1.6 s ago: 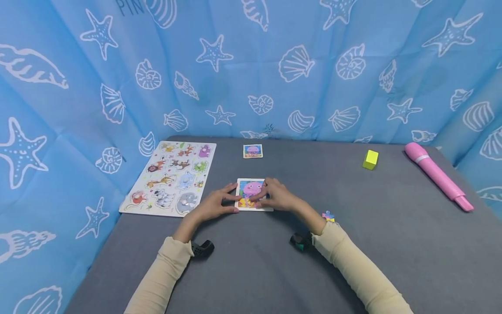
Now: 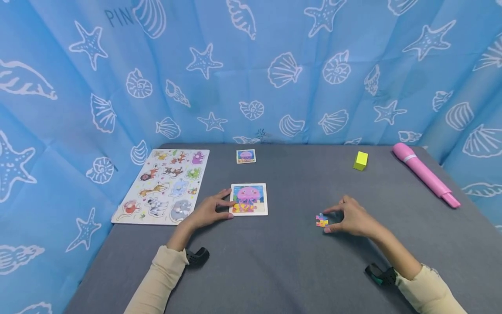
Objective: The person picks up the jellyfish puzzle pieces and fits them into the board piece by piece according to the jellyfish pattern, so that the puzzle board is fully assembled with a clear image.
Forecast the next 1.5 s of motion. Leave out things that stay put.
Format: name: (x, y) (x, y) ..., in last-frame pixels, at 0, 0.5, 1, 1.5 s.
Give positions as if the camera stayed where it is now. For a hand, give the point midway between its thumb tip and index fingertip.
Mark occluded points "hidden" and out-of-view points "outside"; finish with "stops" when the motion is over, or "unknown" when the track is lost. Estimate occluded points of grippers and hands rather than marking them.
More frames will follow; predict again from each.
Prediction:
blue, pink and yellow jigsaw piece: (322, 221) (321, 222) (307, 211) (263, 206)
right hand: (328, 222) (331, 224) (317, 213) (273, 206)

